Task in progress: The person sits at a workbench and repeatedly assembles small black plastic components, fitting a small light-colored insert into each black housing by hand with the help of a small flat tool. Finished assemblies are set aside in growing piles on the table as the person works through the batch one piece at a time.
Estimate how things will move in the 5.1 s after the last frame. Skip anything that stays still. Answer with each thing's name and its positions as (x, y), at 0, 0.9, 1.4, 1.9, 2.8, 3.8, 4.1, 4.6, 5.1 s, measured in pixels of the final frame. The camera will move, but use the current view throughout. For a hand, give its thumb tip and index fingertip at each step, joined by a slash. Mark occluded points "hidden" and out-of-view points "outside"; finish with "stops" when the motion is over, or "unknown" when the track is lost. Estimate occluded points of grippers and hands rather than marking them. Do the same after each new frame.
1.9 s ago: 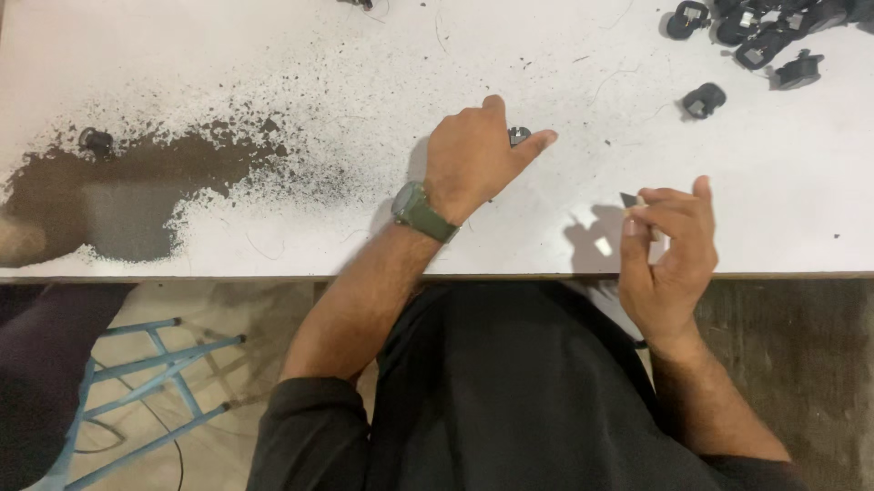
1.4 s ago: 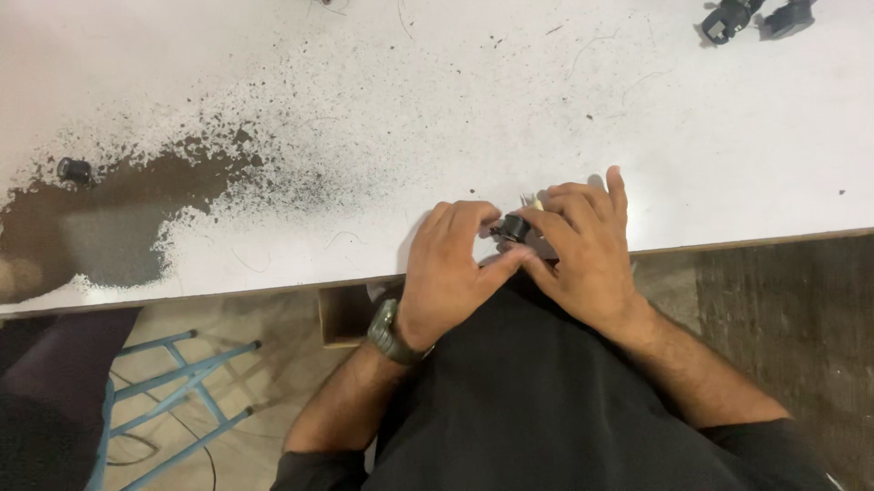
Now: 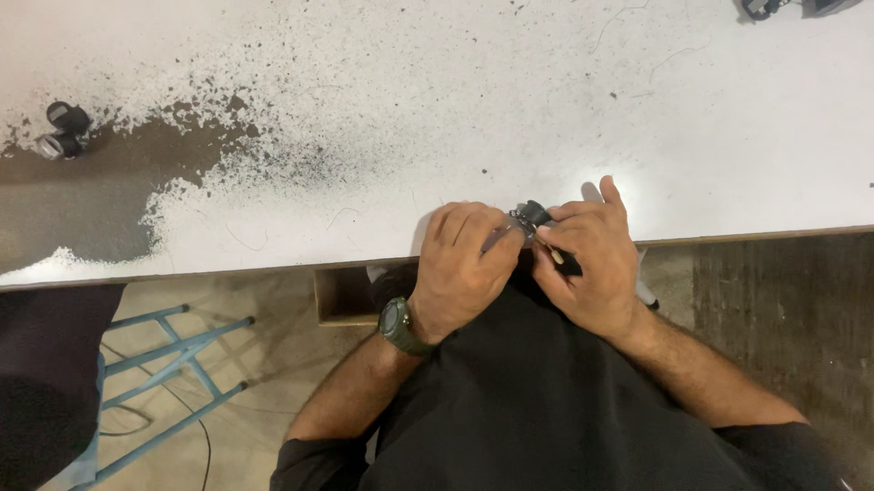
small blade with taped handle: (553, 251) (561, 258) (578, 207) (552, 193) (569, 257) (799, 34) (461, 259) (560, 220) (644, 175)
small black plastic bobbin: (59, 146) (59, 146) (59, 146) (59, 146) (59, 146) (59, 146) (59, 146) (245, 149) (443, 153)
small black plastic bobbin: (67, 117) (67, 117) (67, 117) (67, 117) (67, 117) (67, 117) (67, 117) (334, 108) (477, 140)
left hand: (514, 238)/(518, 231) (515, 232)/(516, 223) (514, 231)/(497, 200) (502, 231)/(500, 225) (511, 238)/(501, 236) (509, 299)/(500, 290) (230, 185)/(191, 166) (413, 156)/(370, 81) (440, 156)/(418, 86)
right hand: (537, 244)/(544, 234) (545, 237)/(547, 239) (578, 220)/(559, 209) (531, 237)/(544, 208) (547, 246)/(553, 237) (770, 75)/(800, 48) (466, 270)/(468, 255) (562, 232)/(568, 225) (643, 189)/(657, 188)

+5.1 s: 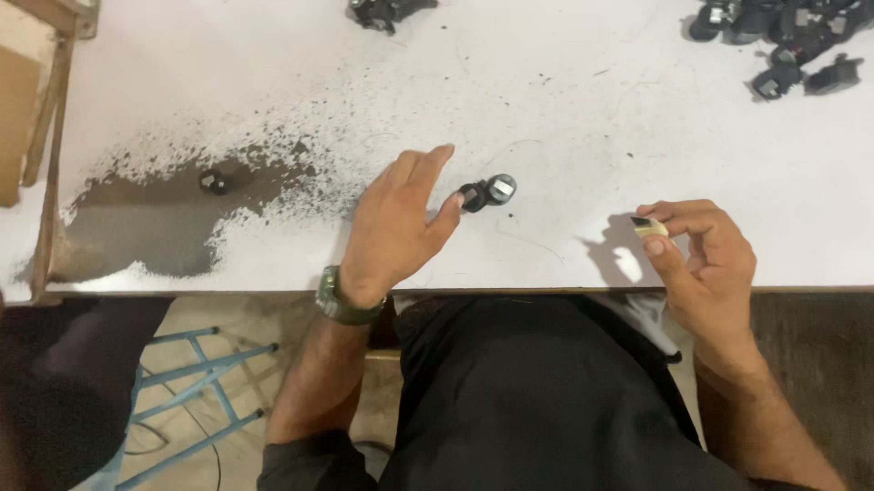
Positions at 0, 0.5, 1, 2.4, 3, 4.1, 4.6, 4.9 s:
small blade with taped handle: (649, 226) (565, 240) (552, 246) (588, 265) (583, 296) (576, 302) (577, 307) (576, 281)
small black plastic bobbin: (472, 198) (502, 269) (555, 288) (556, 258) stops
left hand: (468, 201)/(454, 142) (490, 278)/(496, 258) (536, 297)/(540, 295) (552, 287)/(537, 262) (539, 279)/(542, 268) (537, 276)/(534, 271) (535, 278)/(534, 272) (530, 284)/(533, 278)
right hand: (648, 238)/(660, 238) (573, 277)/(561, 260) (564, 305)/(550, 262) (584, 284)/(589, 276) (568, 288)/(572, 279) (558, 295)/(563, 285) (561, 288)/(565, 286) (562, 285)/(557, 283)

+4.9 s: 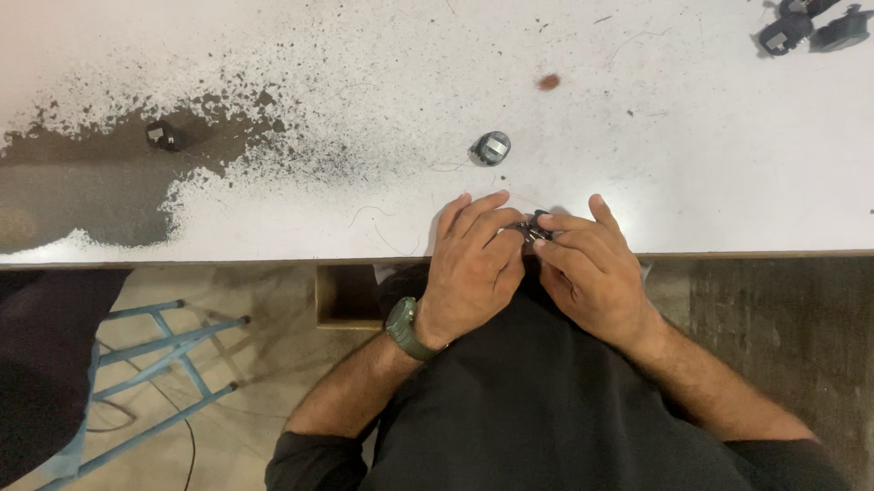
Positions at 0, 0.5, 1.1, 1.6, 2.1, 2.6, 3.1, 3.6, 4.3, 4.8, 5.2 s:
small blade with taped handle: (561, 247) (561, 203) (555, 211) (565, 237) (567, 270) (653, 181) (556, 206) (574, 204) (560, 262) (556, 263) (560, 270)
small black plastic bobbin: (537, 226) (539, 226) (538, 235) (538, 234) (544, 236) (648, 130) (685, 96) stops
small black plastic bobbin: (493, 147) (493, 147) (493, 147) (493, 147) (493, 147) (491, 146) (535, 228) stops
left hand: (515, 252)/(518, 245) (519, 239)/(517, 218) (525, 240)/(525, 233) (516, 245)/(507, 240) (525, 251)/(517, 246) (505, 174)/(478, 113) (527, 260)/(532, 200) (514, 245)/(514, 229) (522, 245)/(521, 246) (515, 238)/(511, 239) (515, 241)/(516, 241)
right hand: (546, 252)/(542, 251) (545, 247)/(551, 213) (538, 255)/(547, 226) (551, 256)/(554, 245) (549, 259)/(557, 251) (649, 197)/(638, 193) (536, 251)/(543, 215) (539, 253)/(557, 216) (544, 255)/(548, 242) (542, 258)/(546, 248) (542, 254)/(545, 251)

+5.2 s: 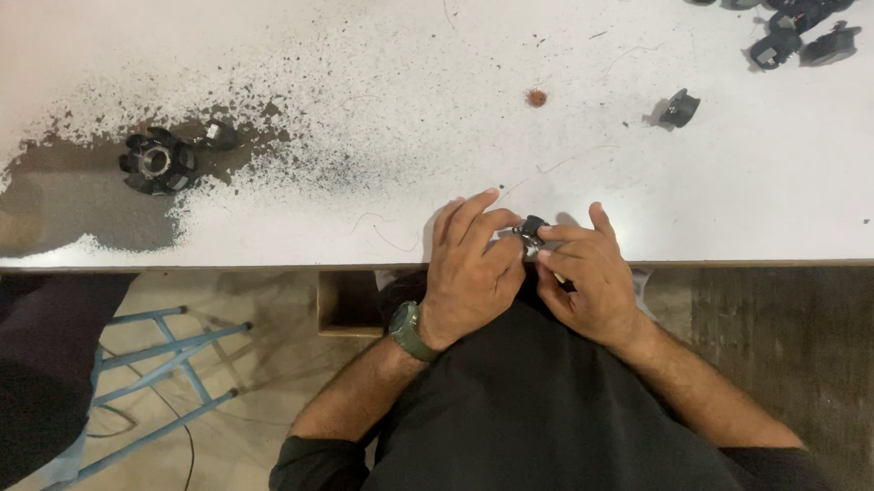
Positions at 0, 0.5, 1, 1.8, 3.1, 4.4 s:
small blade with taped handle: (559, 277) (554, 242) (550, 207) (555, 217) hidden hidden
small black plastic bobbin: (533, 230) (528, 226) (525, 231) (531, 240) (570, 215) hidden
small reddish copper wire ball: (537, 98) (537, 98) (537, 98) (537, 98) (537, 98) (397, 357)
left hand: (515, 249)/(515, 249) (509, 250)/(514, 246) (500, 244)/(499, 229) (508, 240)/(500, 237) (522, 262)/(517, 253) (315, 244)/(296, 217)
right hand: (541, 262)/(544, 258) (541, 253)/(537, 245) (532, 251)/(536, 219) (529, 260)/(542, 231) (590, 238)/(591, 227) (450, 316)/(429, 316)

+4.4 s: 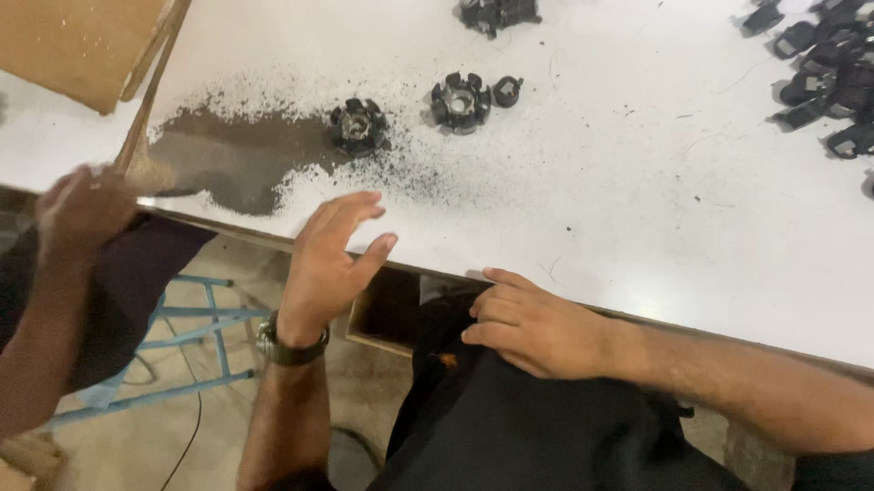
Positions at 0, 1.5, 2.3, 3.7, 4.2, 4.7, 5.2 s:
small blade with taped handle: hidden (607, 257) (625, 285) (601, 318) (602, 330) (603, 295) (604, 262)
small black plastic bobbin: (507, 91) (580, 276) stops
left hand: (394, 243)/(385, 217) (576, 294)/(583, 258) (567, 308)/(563, 281) (570, 293)/(571, 290) (563, 288)/(567, 280) (562, 289)/(564, 272) (551, 277)/(557, 262)
right hand: (497, 339)/(478, 333) (583, 302)/(595, 265) (601, 302)/(608, 294) (583, 306)/(595, 297) (585, 311)/(594, 306) (590, 305)/(588, 298) (578, 299)/(592, 269)

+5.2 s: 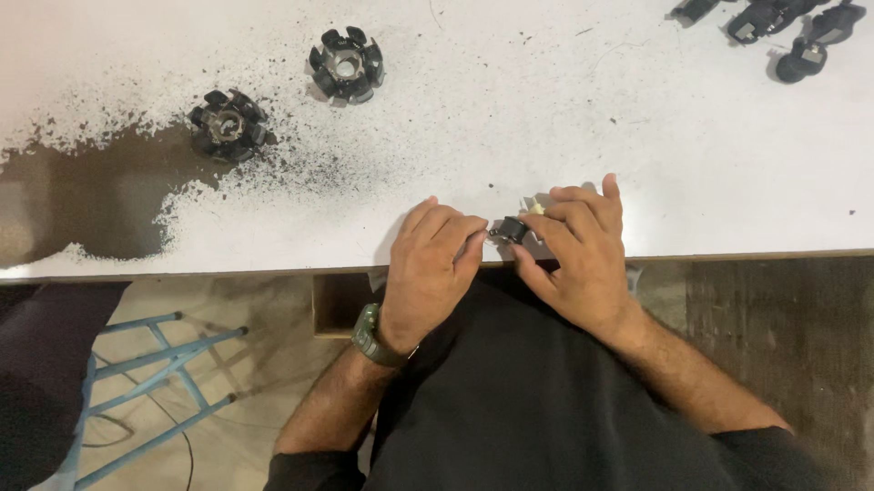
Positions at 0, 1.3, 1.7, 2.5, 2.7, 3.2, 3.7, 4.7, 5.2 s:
small blade with taped handle: (533, 206) (540, 240) (542, 270) (689, 147) (631, 181) (569, 221) (540, 228) (535, 245) (536, 240)
black multi-pole stator ring: (345, 65) (345, 65) (345, 65) (346, 63) (383, 104) (496, 209) (507, 220) (501, 229) (500, 228)
left hand: (483, 236)/(484, 220) (497, 243)/(488, 238) (501, 253)/(494, 248) (384, 93)/(304, 1) (402, 168)/(324, 59) (501, 257)/(477, 155) (507, 231)/(500, 209) (502, 238)/(499, 224) (507, 236)/(500, 228)
right hand: (517, 250)/(523, 217) (531, 259)/(532, 246) (528, 266)/(534, 253) (670, 167)/(689, 158) (633, 188)/(654, 166) (569, 228)/(579, 210) (532, 233)/(539, 218) (529, 244)/(529, 230) (528, 243)/(529, 229)

